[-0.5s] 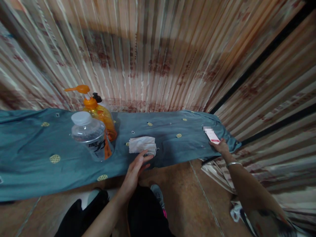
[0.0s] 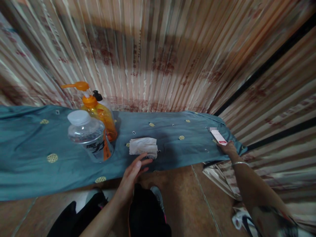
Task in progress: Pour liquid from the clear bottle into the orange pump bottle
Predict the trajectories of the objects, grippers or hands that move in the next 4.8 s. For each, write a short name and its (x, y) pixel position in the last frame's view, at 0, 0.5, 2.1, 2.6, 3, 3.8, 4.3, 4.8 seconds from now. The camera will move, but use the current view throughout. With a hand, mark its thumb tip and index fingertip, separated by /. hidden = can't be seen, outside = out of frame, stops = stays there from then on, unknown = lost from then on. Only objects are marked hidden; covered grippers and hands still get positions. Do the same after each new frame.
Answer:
large clear plastic bottle: (91, 138) (91, 138) (91, 138) (91, 138) (87, 139) (80, 135) (81, 137) (83, 137)
right hand: (212, 139)/(225, 139) (213, 139)/(229, 139) (131, 141)/(139, 130) (119, 141)/(121, 134) (100, 131)/(103, 119) (63, 125)/(80, 115) (61, 126)/(77, 121) (64, 126)/(84, 117)

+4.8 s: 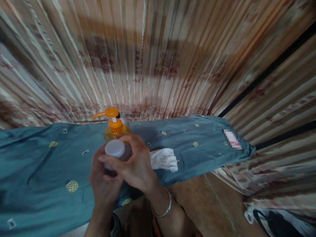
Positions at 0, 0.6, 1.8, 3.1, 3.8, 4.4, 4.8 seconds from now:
white bottle cap: (115, 148) (115, 150) (114, 152) (113, 152) (179, 159) (187, 157) (192, 156)
left hand: (121, 159)/(111, 146) (125, 160)/(111, 147) (126, 163)/(109, 149) (126, 162)/(111, 147) (127, 161)/(109, 146) (127, 162)/(103, 147) (133, 165)/(97, 150)
right hand: (96, 159)/(113, 143) (102, 160)/(112, 141) (102, 163)/(116, 139) (102, 157)/(107, 139) (177, 159)/(176, 153) (175, 151)/(177, 144) (112, 138)/(118, 116)

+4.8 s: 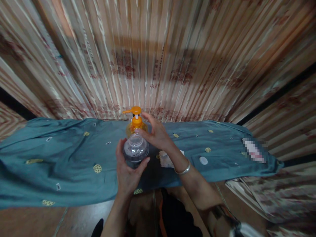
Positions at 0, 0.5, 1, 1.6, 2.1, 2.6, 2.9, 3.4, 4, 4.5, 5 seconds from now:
orange translucent bottle: (137, 130) (142, 132) (155, 137) (158, 139) (161, 140) (161, 140) (161, 140) (161, 144) (167, 151) (168, 154) (170, 154)
orange pump head with tube: (137, 115) (145, 114) (159, 118) (159, 121) (159, 121) (159, 121) (159, 121) (163, 122) (171, 131) (176, 136) (180, 137)
white folded tissue: (170, 159) (170, 159) (170, 159) (170, 159) (170, 159) (179, 156) (185, 159) stops
left hand: (148, 156)/(122, 139) (153, 161)/(119, 143) (169, 166)/(155, 149) (173, 156)/(157, 141) (171, 149)/(156, 132) (171, 150)/(157, 133) (171, 152)/(156, 137) (168, 164)/(155, 150) (168, 162)/(151, 146) (171, 161)/(157, 147) (174, 162)/(161, 148)
right hand: (134, 130)/(140, 114) (139, 124)/(141, 120) (153, 127)/(154, 123) (153, 132)/(154, 124) (177, 149)/(171, 142) (186, 147)/(181, 143) (161, 138)/(162, 123) (154, 136)/(158, 126) (164, 146)/(165, 135) (164, 144)/(165, 142) (168, 147)/(166, 140)

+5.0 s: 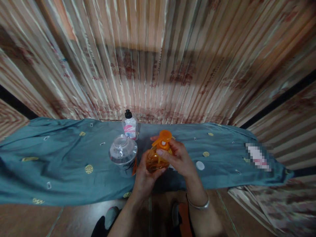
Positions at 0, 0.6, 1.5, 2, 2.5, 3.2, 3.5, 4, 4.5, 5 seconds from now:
orange pump head with tube: (164, 141) (161, 141) (163, 143) (163, 143) (163, 143) (163, 143) (161, 143) (165, 144) (189, 145) (182, 116)
right hand: (154, 151)/(154, 144) (152, 152)/(159, 139) (155, 153)/(163, 140) (158, 153)/(162, 141) (159, 153)/(158, 142) (157, 153)/(163, 141) (158, 156)/(161, 139) (160, 154)/(160, 142) (179, 150)/(180, 145) (172, 126)/(176, 122)

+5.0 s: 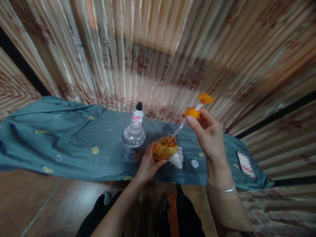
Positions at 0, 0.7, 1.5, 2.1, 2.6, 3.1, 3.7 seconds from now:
orange pump head with tube: (195, 111) (238, 113) (293, 128) (184, 132) (186, 140) (187, 137) (197, 147)
right hand: (186, 117)/(187, 116) (220, 119)/(223, 110) (286, 125)/(278, 132) (186, 132)/(181, 128) (185, 141)/(183, 142) (185, 141)/(179, 133) (160, 164)/(161, 143)

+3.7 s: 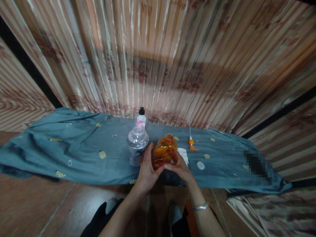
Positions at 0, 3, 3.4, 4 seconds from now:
large clear plastic bottle: (138, 145) hidden (157, 148) (165, 148)
orange translucent bottle: (164, 151) (193, 145) stops
right hand: (164, 165)/(164, 145) (195, 156)/(205, 148) (149, 159)/(163, 134) (159, 153)/(169, 134)

